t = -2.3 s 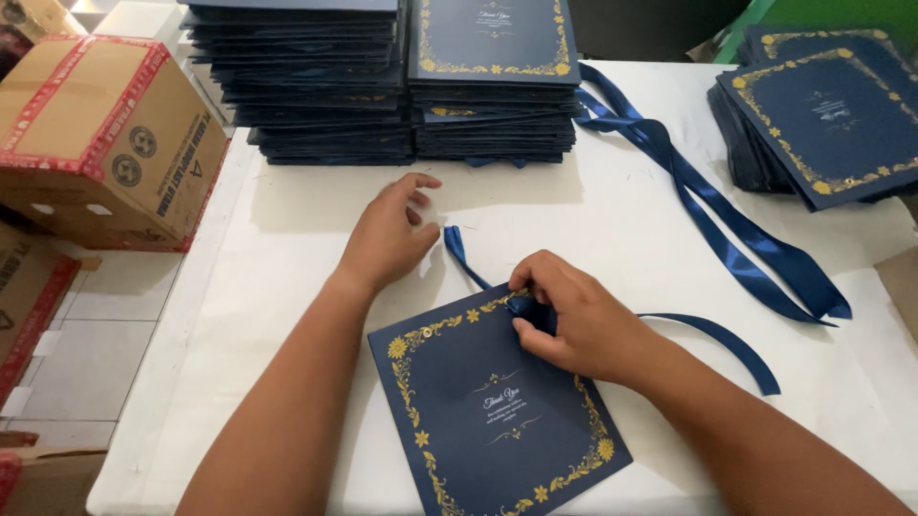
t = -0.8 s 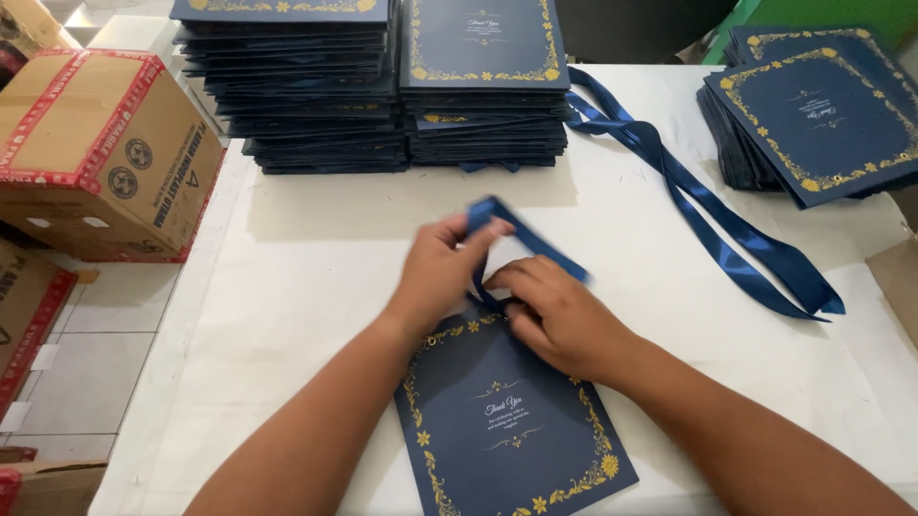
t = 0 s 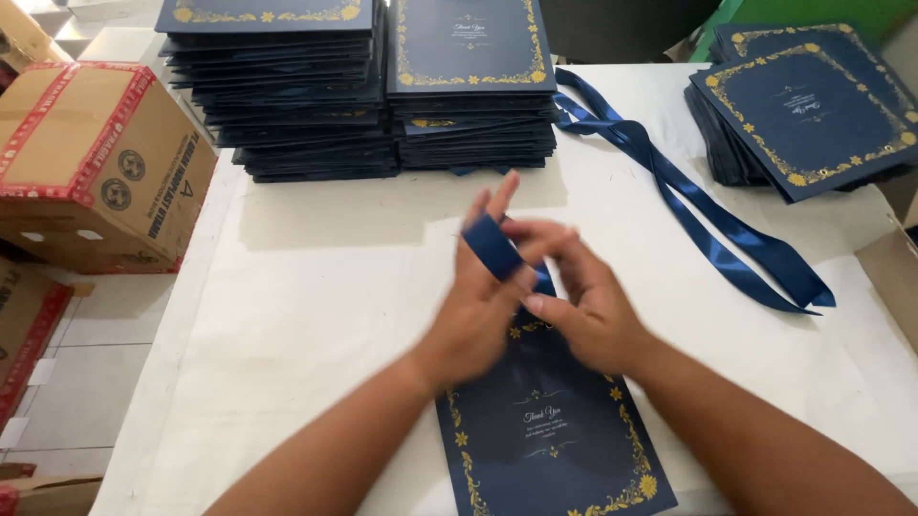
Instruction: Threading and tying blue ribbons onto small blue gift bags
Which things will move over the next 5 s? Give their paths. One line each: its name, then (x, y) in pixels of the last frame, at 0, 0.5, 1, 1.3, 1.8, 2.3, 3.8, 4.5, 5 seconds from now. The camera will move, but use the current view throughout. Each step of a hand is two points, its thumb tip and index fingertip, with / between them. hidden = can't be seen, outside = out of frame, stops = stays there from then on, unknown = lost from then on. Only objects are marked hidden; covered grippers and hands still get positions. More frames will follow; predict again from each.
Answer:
blue satin ribbon: (502, 255) (524, 260) (527, 286) (534, 274) (532, 285) (522, 285) (525, 288) (531, 289) (614, 300)
left hand: (533, 273)/(563, 234) (504, 236)/(506, 224) (535, 261)/(535, 256) (508, 243)/(506, 210) (515, 257)/(519, 251) (513, 261)/(519, 249) (508, 268)/(514, 265) (509, 266)/(506, 267) (486, 345)/(464, 342)
right hand: (519, 300)/(510, 258) (551, 266)/(541, 273) (520, 272)/(510, 223) (516, 261)/(516, 243) (530, 262)/(529, 261) (531, 265)/(526, 259) (525, 265)/(518, 265) (542, 242)/(535, 245) (860, 213)/(839, 196)

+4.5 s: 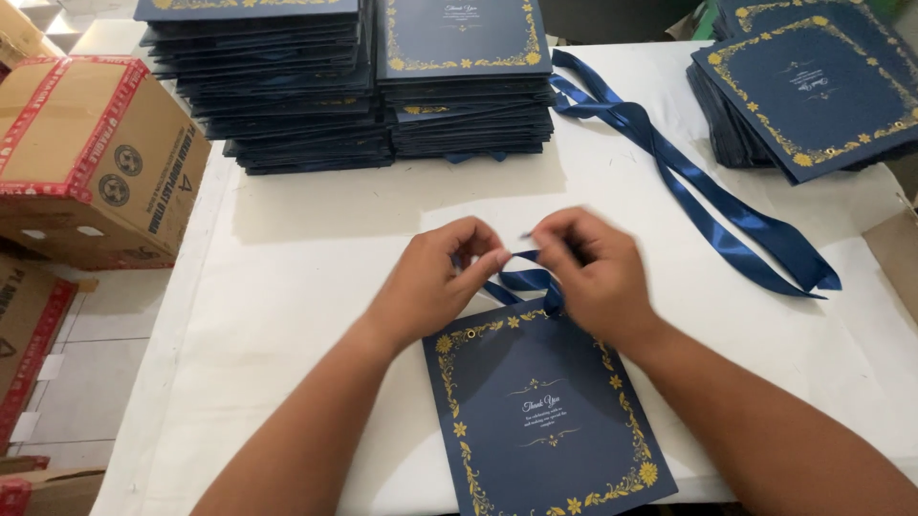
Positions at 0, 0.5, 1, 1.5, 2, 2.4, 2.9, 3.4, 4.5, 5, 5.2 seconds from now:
navy gift bag with gold floral border: (545, 409) (547, 407) (561, 363) (568, 360) (564, 359) (570, 370) (538, 370) (527, 413) (543, 421) (543, 430) (490, 440)
blue satin ribbon: (528, 278) (613, 287) (588, 252) (586, 255) (586, 254) (527, 275) (479, 285) (504, 310) (500, 339) (497, 350) (494, 343)
left hand: (505, 254)/(502, 256) (484, 335)/(461, 332) (487, 293)/(497, 303) (477, 295)/(500, 297) (482, 317)/(506, 303) (437, 263)/(456, 235) (410, 231)/(388, 248) (454, 285)/(440, 293) (470, 273)/(450, 283) (463, 320)/(431, 325) (454, 300)/(444, 300)
right hand: (539, 229)/(532, 233) (869, 192)/(848, 175) (509, 310)/(515, 310) (505, 309)/(518, 318) (502, 312)/(511, 312) (482, 340)/(499, 300) (566, 220)/(544, 215) (515, 280)/(539, 282) (534, 257)/(527, 250) (515, 295)/(541, 298) (520, 310)/(529, 308)

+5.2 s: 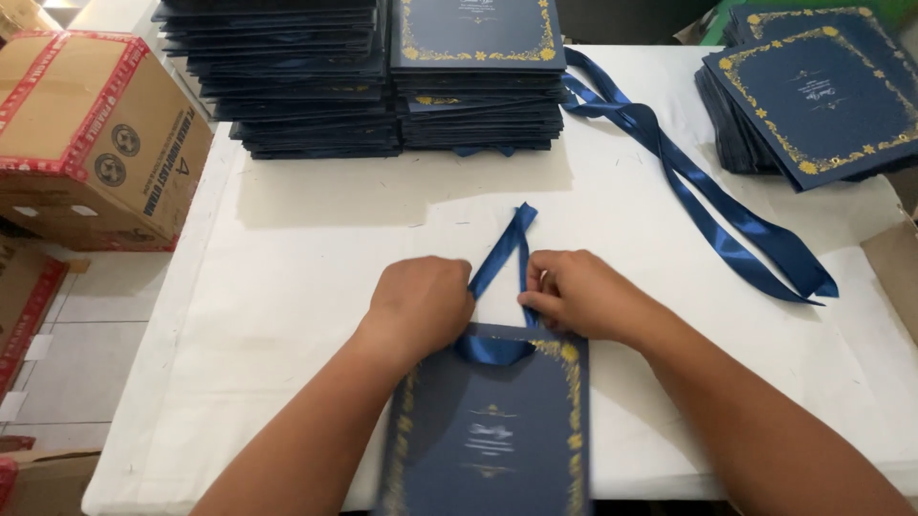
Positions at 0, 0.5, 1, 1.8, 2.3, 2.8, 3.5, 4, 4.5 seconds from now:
navy gift bag with gold floral border: (489, 433) (487, 441) (487, 438) (493, 418) (498, 424) (502, 418) stops
blue satin ribbon: (496, 337) (499, 297) (497, 277) (495, 277) (502, 274) (500, 260) (495, 247) stops
left hand: (459, 293)/(448, 293) (455, 275)/(439, 283) (470, 228)/(459, 228) (486, 321)/(492, 310) (478, 277)/(488, 274) (472, 227)/(467, 222) (477, 193)/(488, 187) (484, 189)/(492, 194) (476, 182)/(484, 171)
right hand: (524, 306)/(533, 304) (523, 270)/(536, 275) (503, 225)/(510, 219) (492, 265)/(512, 258) (509, 226)/(517, 228) (502, 216)/(505, 205) (493, 200)/(493, 201) (489, 200)/(499, 177) (490, 198)/(485, 201)

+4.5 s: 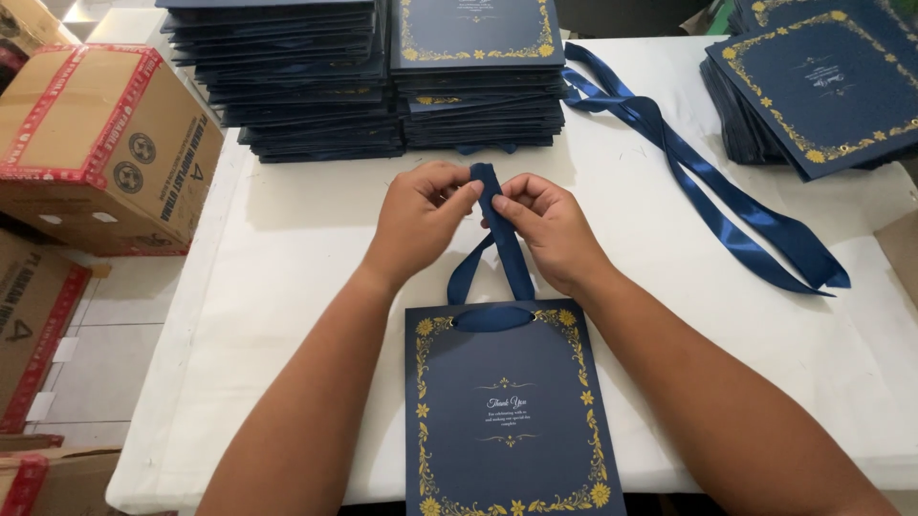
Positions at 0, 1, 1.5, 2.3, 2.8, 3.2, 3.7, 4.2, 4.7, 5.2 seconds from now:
navy gift bag with gold floral border: (508, 410) (508, 410) (504, 401) (465, 290) (455, 297) (454, 313) stops
blue satin ribbon: (502, 247) (498, 253) (496, 246) (483, 194) (476, 207) (471, 208) (468, 216) (482, 214) (486, 212) (494, 212)
left hand: (477, 181)/(485, 170) (486, 206)/(492, 194) (479, 170)/(489, 170) (458, 176)/(444, 131) (466, 224)/(462, 145) (464, 215)/(430, 97) (461, 225)/(432, 120) (483, 212)/(463, 103) (478, 209)/(469, 108) (490, 216)/(479, 113)
right hand: (492, 197)/(487, 200) (485, 212)/(482, 209) (481, 218)/(496, 191) (496, 193)/(500, 189) (484, 206)/(484, 216) (482, 214)/(487, 219) (480, 222)/(483, 230) (487, 214)/(497, 229) (491, 213)/(498, 217) (501, 204)/(510, 221)

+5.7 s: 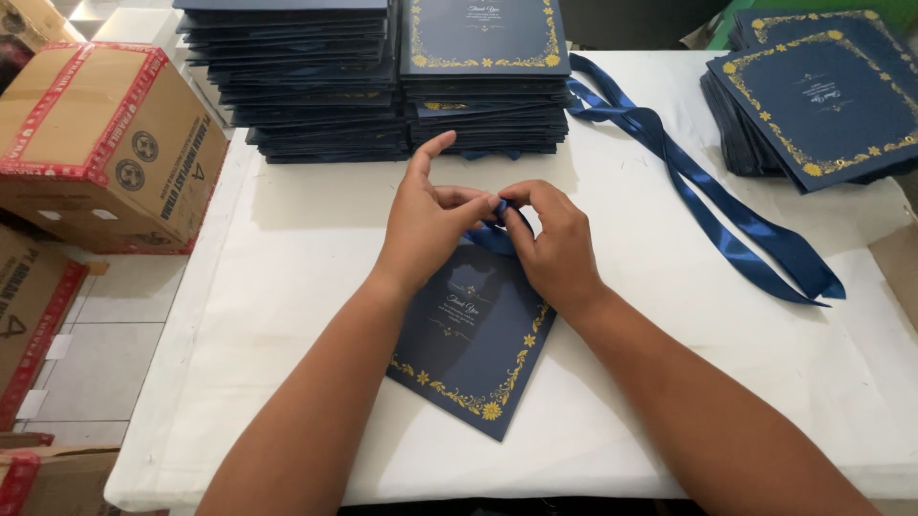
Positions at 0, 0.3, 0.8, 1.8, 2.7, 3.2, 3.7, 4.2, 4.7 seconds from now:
navy gift bag with gold floral border: (462, 307) (461, 308) (458, 309) (455, 318) (461, 324) stops
blue satin ribbon: (496, 224) (499, 224) (497, 227) (493, 230) (491, 234) (492, 239) (512, 240) stops
left hand: (495, 204)/(456, 134) (498, 202)/(499, 192) (493, 219)/(494, 206) (486, 205)/(488, 210) (479, 196)/(481, 202) (479, 191)/(483, 199) (506, 227)/(522, 226) (502, 227)/(511, 228) (512, 228)/(521, 228)
right hand: (509, 206)/(502, 196) (509, 206)/(507, 204) (506, 208)/(504, 202) (506, 214)/(509, 205) (499, 214)/(500, 213) (500, 215)/(503, 225) (503, 205)/(517, 196) (513, 213)/(517, 208) (530, 208)/(530, 202)

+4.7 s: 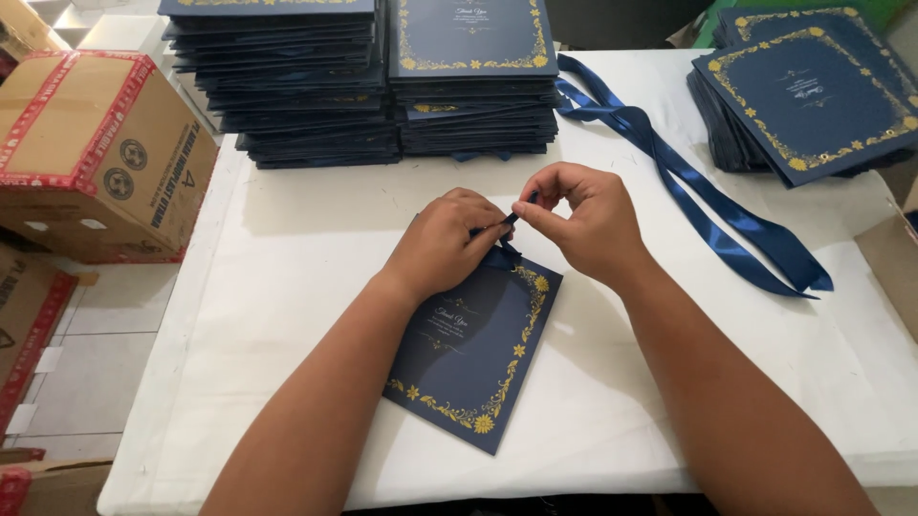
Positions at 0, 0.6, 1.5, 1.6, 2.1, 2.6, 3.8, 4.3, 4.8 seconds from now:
navy gift bag with gold floral border: (456, 324) (584, 317) (605, 411) (593, 397) (621, 402) (597, 278) (511, 323) stops
blue satin ribbon: (506, 238) (706, 176) (570, 412) (560, 392) (618, 359) (543, 246) hidden hidden hidden
blue satin ribbon: (667, 155) (667, 155) (667, 155) (667, 155) (667, 155) (667, 155) (703, 186) (550, 180) (552, 245)
left hand: (504, 227)/(514, 227) (495, 296)/(489, 269) (542, 496)/(513, 439) (541, 478)/(510, 434) (530, 406)/(553, 323) (446, 259)/(404, 195) (533, 357)/(547, 284) (467, 222)/(478, 203) (502, 241)/(496, 254)
right hand: (522, 207)/(522, 201) (766, 96)/(826, 75) (633, 440)/(643, 394) (635, 431)/(634, 385) (659, 404)/(668, 366) (644, 365)/(651, 365) (729, 182)/(730, 181) (617, 170)/(600, 163) (574, 200)/(565, 166)

